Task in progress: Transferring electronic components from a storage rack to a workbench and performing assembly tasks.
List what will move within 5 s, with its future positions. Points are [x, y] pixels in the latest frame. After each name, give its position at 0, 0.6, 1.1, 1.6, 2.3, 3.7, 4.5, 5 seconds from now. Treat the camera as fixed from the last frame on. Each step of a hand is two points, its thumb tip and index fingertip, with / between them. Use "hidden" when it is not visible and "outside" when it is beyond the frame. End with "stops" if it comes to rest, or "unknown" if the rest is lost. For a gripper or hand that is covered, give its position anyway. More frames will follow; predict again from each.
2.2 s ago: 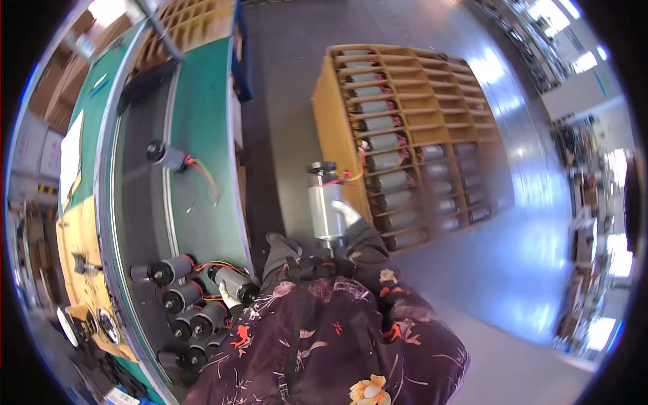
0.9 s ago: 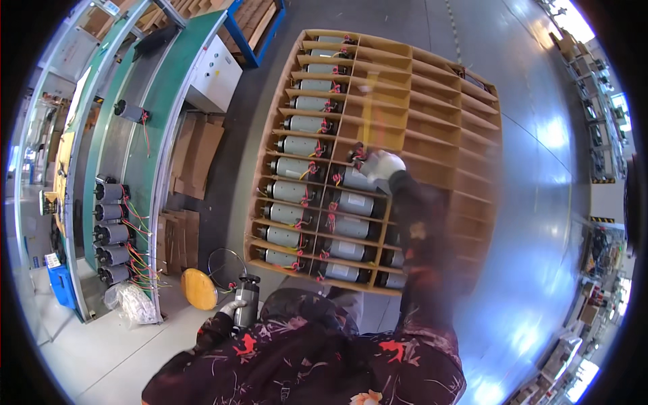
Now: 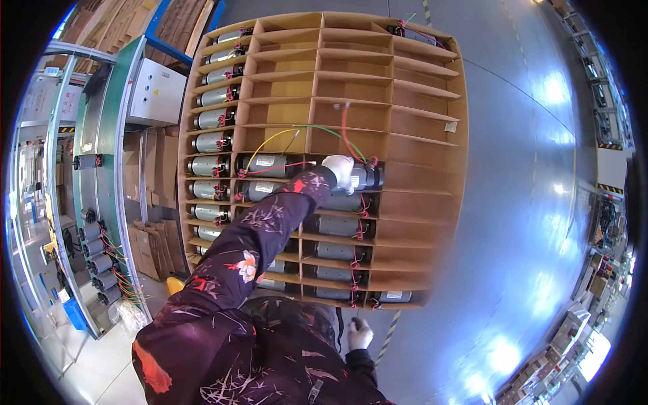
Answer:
grey cylindrical motor with wires: [356, 176] [335, 170] [335, 170] [335, 170] [335, 170] [335, 170] hidden hidden
left hand: [349, 191]/[345, 166] [322, 177]/[316, 178] [294, 211]/[285, 200] [235, 300]/[229, 296] [251, 193]/[251, 172] [228, 307]/[225, 302] [156, 290]/[159, 288] [117, 229]/[120, 229]
right hand: [354, 320]/[355, 317] [343, 196]/[345, 174] [323, 195]/[328, 195] [330, 185]/[340, 179] [275, 181]/[283, 172] [276, 255]/[280, 246] [146, 275]/[149, 270] [110, 176]/[110, 172]

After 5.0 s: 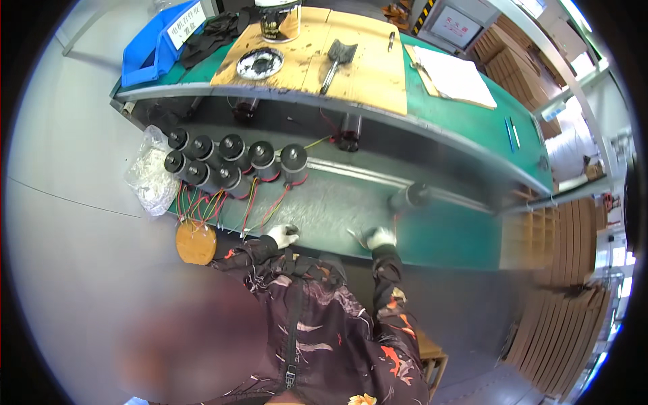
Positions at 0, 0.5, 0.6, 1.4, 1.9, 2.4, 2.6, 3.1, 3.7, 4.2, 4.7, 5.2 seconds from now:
grey cylindrical motor with wires: [349, 130] [359, 145] [352, 145] [366, 211] [396, 201] [387, 198] [387, 198] [387, 198] [387, 198] [387, 198] hidden hidden
grey cylindrical motor with wires: [294, 163] [294, 163] [294, 163] [294, 163] [294, 163] [294, 163] [294, 163] [307, 170] [375, 286] [410, 387] [410, 392] outside
grey cylindrical motor with wires: [264, 160] [264, 160] [264, 160] [264, 160] [264, 160] [264, 160] [264, 160] [273, 162] [290, 225] [395, 292] [461, 328] [495, 345]
left hand: [297, 237]/[297, 229] [332, 202]/[327, 197] [333, 192]/[326, 187] [378, 193]/[360, 182] [397, 211]/[384, 184] [304, 201]/[279, 186] [307, 205]/[300, 203] [267, 161]/[279, 156] [275, 219]/[281, 224] [393, 248]/[386, 248] [469, 286]/[462, 285] [495, 336]/[491, 334]
right hand: [373, 237]/[378, 229] [359, 155]/[364, 147] [355, 155]/[361, 149] [382, 239]/[380, 234] [386, 228]/[386, 220] [336, 223]/[334, 213] [357, 241]/[359, 238] [323, 163]/[309, 164] [388, 290]/[380, 278] [417, 398]/[418, 389] outside/[412, 401] outside

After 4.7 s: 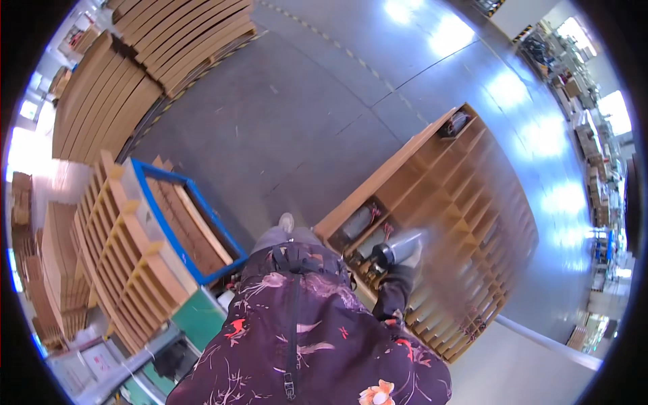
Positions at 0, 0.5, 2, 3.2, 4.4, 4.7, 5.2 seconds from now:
grey cylindrical motor with wires: [400, 248] [419, 188] [445, 163] [445, 169] stops
grey cylindrical motor with wires: [293, 295] [252, 168] [414, 108] [415, 220] stops
left hand: [245, 292]/[250, 289] [244, 179]/[247, 179] [400, 110]/[400, 112] [405, 210]/[405, 203] [437, 135]/[441, 134] [450, 155]/[461, 162] [439, 150]/[440, 159]
right hand: [420, 239]/[411, 233] [428, 186]/[420, 186] [420, 173]/[420, 178] [393, 209]/[401, 220] [445, 173]/[458, 176] [441, 174]/[439, 178] [422, 173]/[417, 177]

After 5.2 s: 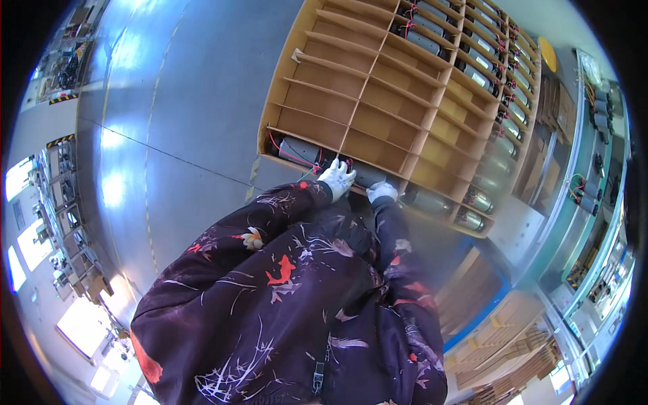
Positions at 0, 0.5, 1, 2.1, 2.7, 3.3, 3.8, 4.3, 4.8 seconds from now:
left hand: [342, 187]/[349, 178] [334, 185]/[344, 174] [311, 173]/[306, 158] [285, 170]/[285, 166] [289, 170]/[290, 164] [347, 213]/[337, 206] [468, 212]/[461, 209] [514, 177]/[507, 170] [567, 133]/[563, 127]
right hand: [369, 189]/[373, 190] [341, 188]/[346, 182] [347, 192]/[353, 186] [294, 175]/[299, 167] [307, 182]/[311, 172] [431, 265]/[428, 262] [501, 258]/[499, 254] [554, 202]/[551, 196] [600, 157]/[598, 157]

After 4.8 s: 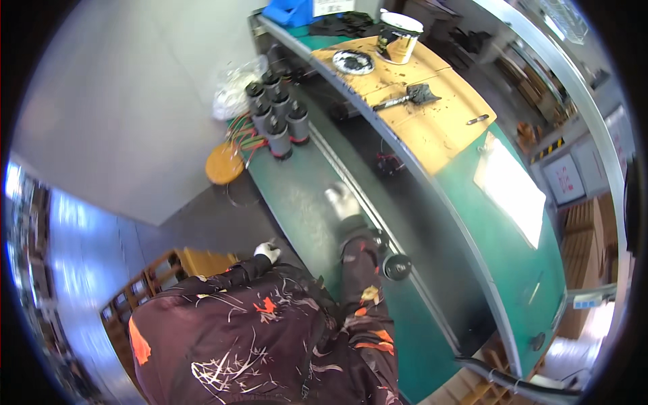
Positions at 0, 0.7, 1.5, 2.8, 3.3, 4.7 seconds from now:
grey cylindrical motor with wires: [390, 162] [361, 177] [325, 197] [316, 158] stops
black-handled brush: [392, 102] [392, 102] [392, 102] [389, 48] [388, 56] [344, 165]
left hand: [281, 250]/[277, 247] [329, 179]/[328, 176] [345, 202]/[345, 190] [269, 206]/[267, 205] [269, 207]/[266, 207] [267, 209]/[262, 209]
right hand: [333, 195]/[342, 186] [374, 178]/[382, 184] [319, 210]/[324, 212] [387, 51]/[392, 56] [379, 57]/[386, 63] [335, 165]/[338, 166]

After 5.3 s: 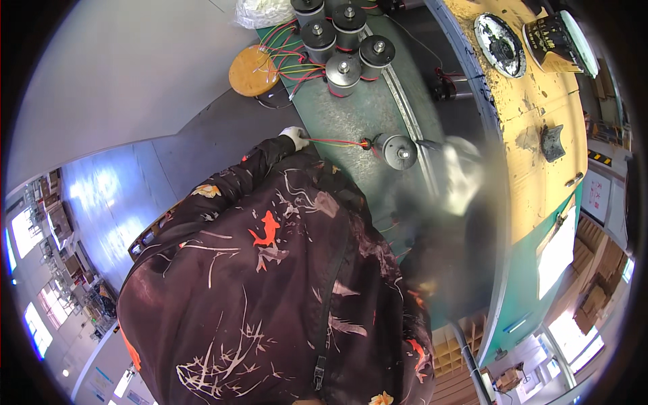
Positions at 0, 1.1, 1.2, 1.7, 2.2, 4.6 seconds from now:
grey cylindrical motor with wires: [342, 74] [349, 80] [347, 76] [334, 104] hidden [255, 401]
grey cylindrical motor with wires: [395, 151] [395, 157] [383, 157] [326, 251] [262, 298] [236, 377]
black-handled brush: [433, 146] [534, 168] [534, 168] [534, 168] hidden hidden
left hand: [307, 143]/[303, 140] [329, 79]/[340, 98] [334, 71]/[345, 88] [356, 78]/[356, 87] [391, 192]/[386, 189] [265, 380]/[257, 372]
right hand: [448, 148]/[453, 144] [410, 164]/[401, 147] [400, 166]/[394, 150] [326, 268]/[332, 259] [254, 311]/[267, 301] [279, 367]/[278, 363]

